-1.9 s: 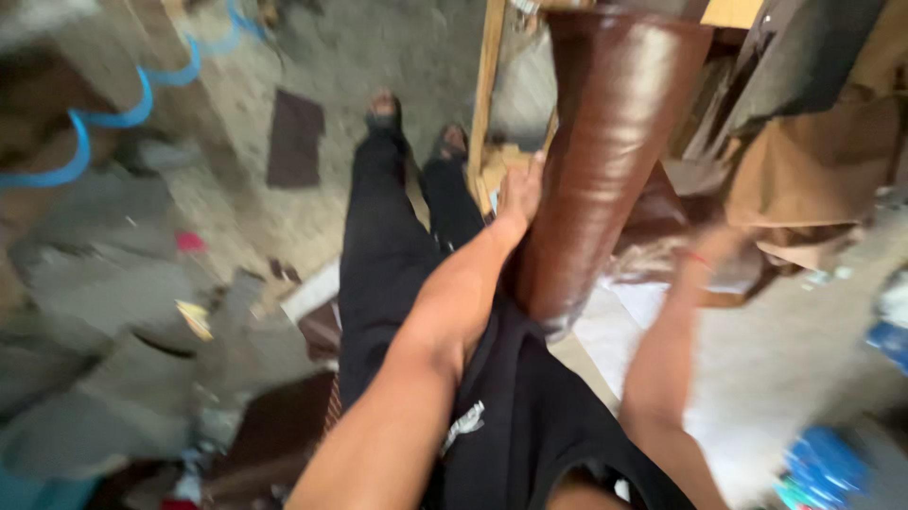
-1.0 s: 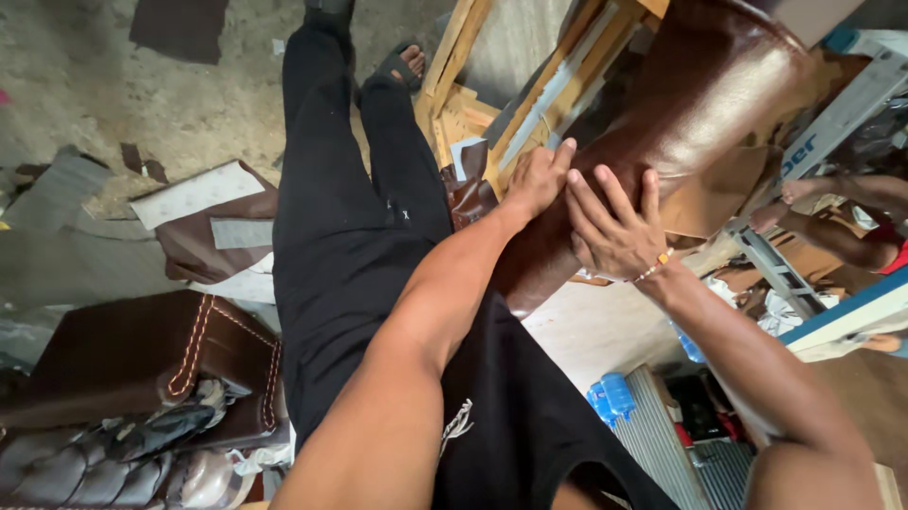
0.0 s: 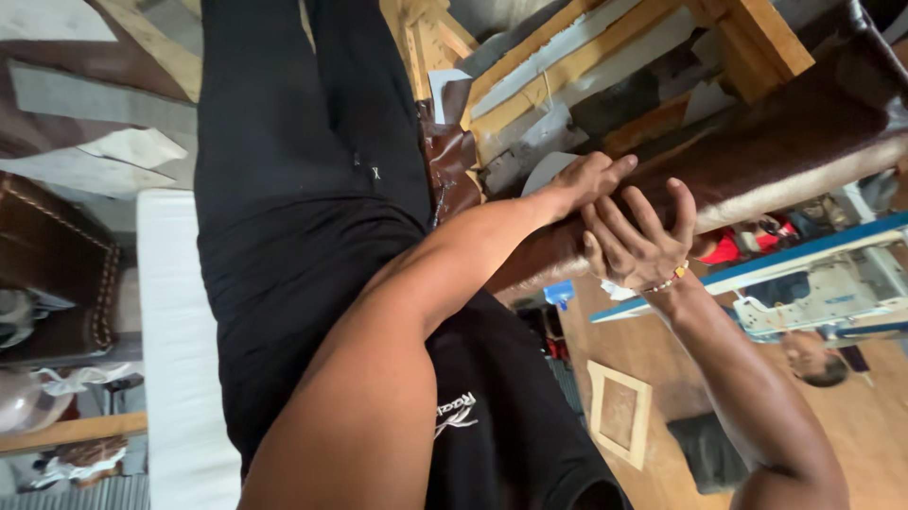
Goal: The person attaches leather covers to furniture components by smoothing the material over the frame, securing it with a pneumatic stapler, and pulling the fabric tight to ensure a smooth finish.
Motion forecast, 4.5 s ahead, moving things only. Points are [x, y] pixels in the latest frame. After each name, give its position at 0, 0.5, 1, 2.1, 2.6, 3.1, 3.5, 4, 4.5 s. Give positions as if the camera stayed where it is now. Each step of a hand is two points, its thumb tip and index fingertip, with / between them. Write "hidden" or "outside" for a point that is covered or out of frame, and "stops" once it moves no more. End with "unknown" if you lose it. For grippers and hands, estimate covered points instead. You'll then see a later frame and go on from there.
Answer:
brown leather cover: [709, 167] [713, 175] [693, 184] [709, 217] [695, 220] [685, 217] [701, 239] [650, 231] [635, 223]
left hand: [633, 157]/[617, 190] [633, 156]/[612, 181] [616, 130]/[593, 146] [613, 319]/[628, 308] [604, 280]/[613, 252] [612, 276]/[620, 262] [638, 291]/[642, 284] [605, 247]/[614, 236] [614, 238]/[609, 203]
right hand: [592, 228]/[593, 204] [657, 252]/[686, 200] [728, 248]/[758, 204] [575, 227]/[589, 200] [574, 208]/[586, 183] [576, 206]/[585, 184] [608, 219]/[616, 194] [625, 239]/[677, 222] [606, 239]/[670, 223]

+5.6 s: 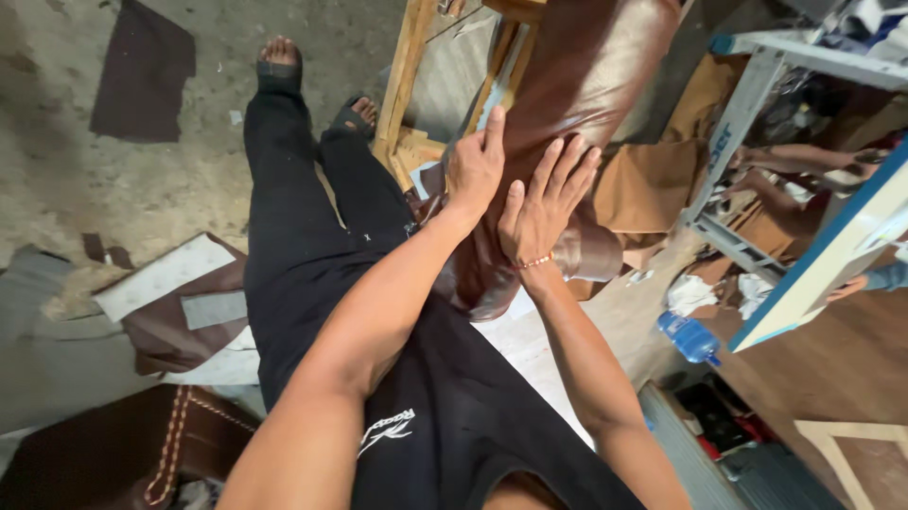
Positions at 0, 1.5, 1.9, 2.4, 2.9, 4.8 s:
brown leather cover: [553, 120] [510, 110] [528, 125] [544, 131] [524, 186] [589, 220]
left hand: [503, 116]/[500, 150] [436, 87]/[447, 80] [456, 116]/[468, 127] [495, 135]/[504, 154] [496, 126]/[498, 144] unknown
right hand: [519, 174]/[561, 133] [541, 186]/[574, 167] [516, 213]/[509, 173] [520, 214]/[495, 185] [503, 195]/[503, 175] [532, 268]/[513, 237]

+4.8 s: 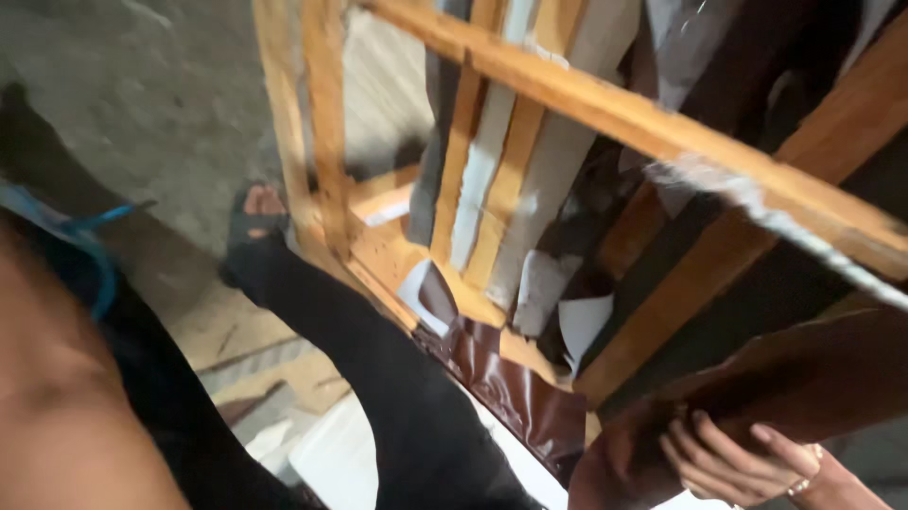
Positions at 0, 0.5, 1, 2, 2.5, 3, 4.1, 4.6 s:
brown leather cover: [759, 397] [765, 393] [762, 398] [776, 389] [774, 381] [730, 366] [748, 402] [734, 411]
teal pneumatic stapler: hidden [229, 299] [559, 411] [550, 376] hidden hidden outside outside
right hand: [707, 471]/[671, 444] [687, 470]/[668, 423] [696, 474]/[682, 430] [700, 466]/[686, 426] [738, 434]/[729, 390] [773, 408]/[778, 348] [629, 481]/[628, 461] [584, 486]/[570, 479]

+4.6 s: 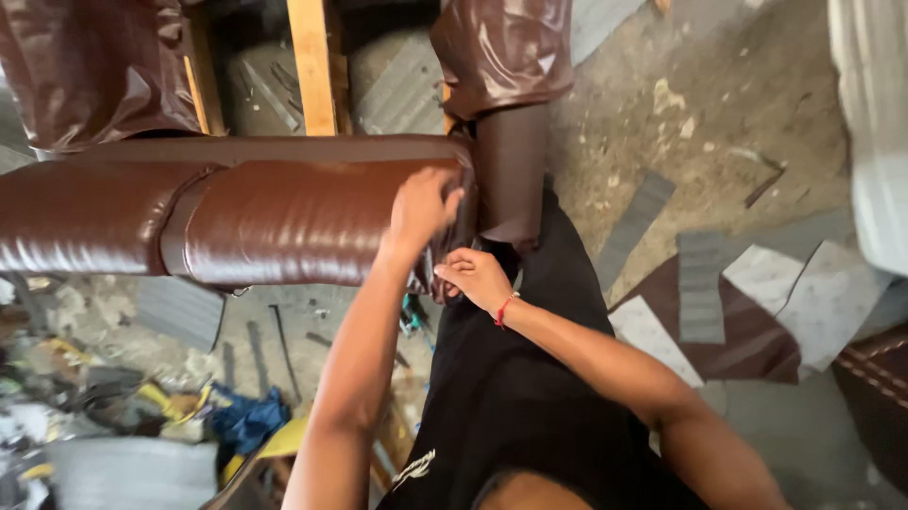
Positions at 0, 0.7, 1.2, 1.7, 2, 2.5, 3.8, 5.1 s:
brown leather cover: [319, 220] [340, 196] [345, 194] [335, 217] [328, 230] [323, 233] [312, 260] [341, 210]
left hand: [460, 190]/[453, 174] [450, 206]/[444, 187] [452, 225]/[448, 202] [454, 302]/[431, 300] [443, 296]/[427, 285] [443, 346]/[456, 353] [433, 296]/[450, 270] [427, 317]/[438, 308]
right hand: [440, 268]/[442, 268] [458, 166]/[457, 160] [456, 175]/[455, 171] [458, 201]/[460, 201] [462, 235]/[462, 239] [438, 326]/[442, 330] [438, 346]/[433, 346] [451, 273]/[445, 262]

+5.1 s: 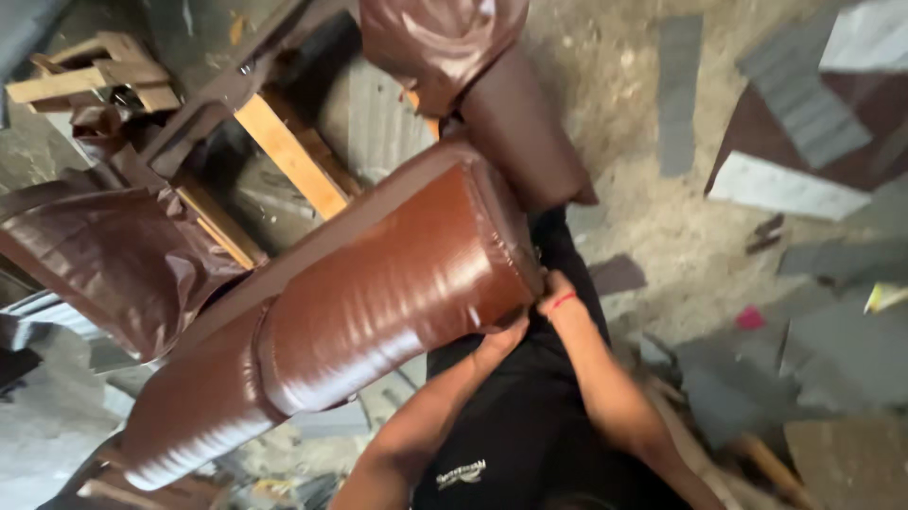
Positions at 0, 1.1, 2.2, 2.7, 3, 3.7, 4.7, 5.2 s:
brown leather cover: [397, 283] [402, 291] [404, 301] [433, 282] [429, 277] [430, 274] [434, 301] [436, 307]
left hand: [537, 334]/[542, 318] [481, 209]/[472, 203] [533, 306]/[522, 291] [535, 317]/[540, 309] [534, 328]/[541, 316] [529, 320]/[546, 298] [530, 332]/[539, 298] [509, 273]/[516, 248]
right hand: [532, 274]/[520, 267] [560, 283]/[562, 290] [568, 303]/[563, 306] [550, 316]/[554, 300] [533, 331]/[530, 328] [543, 325]/[548, 345] [525, 313]/[515, 306] [533, 313]/[529, 322]

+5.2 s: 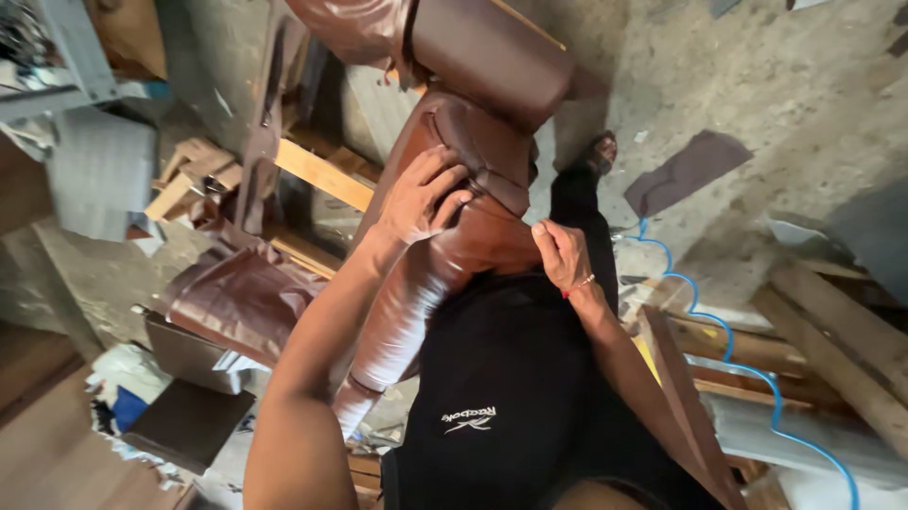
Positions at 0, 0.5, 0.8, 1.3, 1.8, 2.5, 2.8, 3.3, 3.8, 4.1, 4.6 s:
brown leather cover: [426, 255] [402, 262] [409, 268] [420, 275] [424, 278] [419, 261] [387, 257] [405, 268] [419, 262] [430, 228] [427, 242]
left hand: [470, 196]/[465, 170] [489, 228]/[479, 182] [490, 231]/[487, 193] [470, 233]/[491, 206] [475, 239]/[508, 213] [492, 211]/[491, 189] [491, 211]/[488, 194] [543, 241]/[544, 234] [542, 237]/[538, 226] [571, 265]/[573, 252] [612, 285]/[611, 271]
right hand: [539, 228]/[543, 239] [544, 220]/[548, 234] [532, 225]/[534, 219] [508, 254]/[502, 241] [517, 223]/[501, 216] [529, 220]/[532, 218] [536, 217]/[538, 212] [540, 222]/[532, 222] [550, 205]/[559, 200] [513, 135]/[519, 137] [454, 163]/[443, 162]

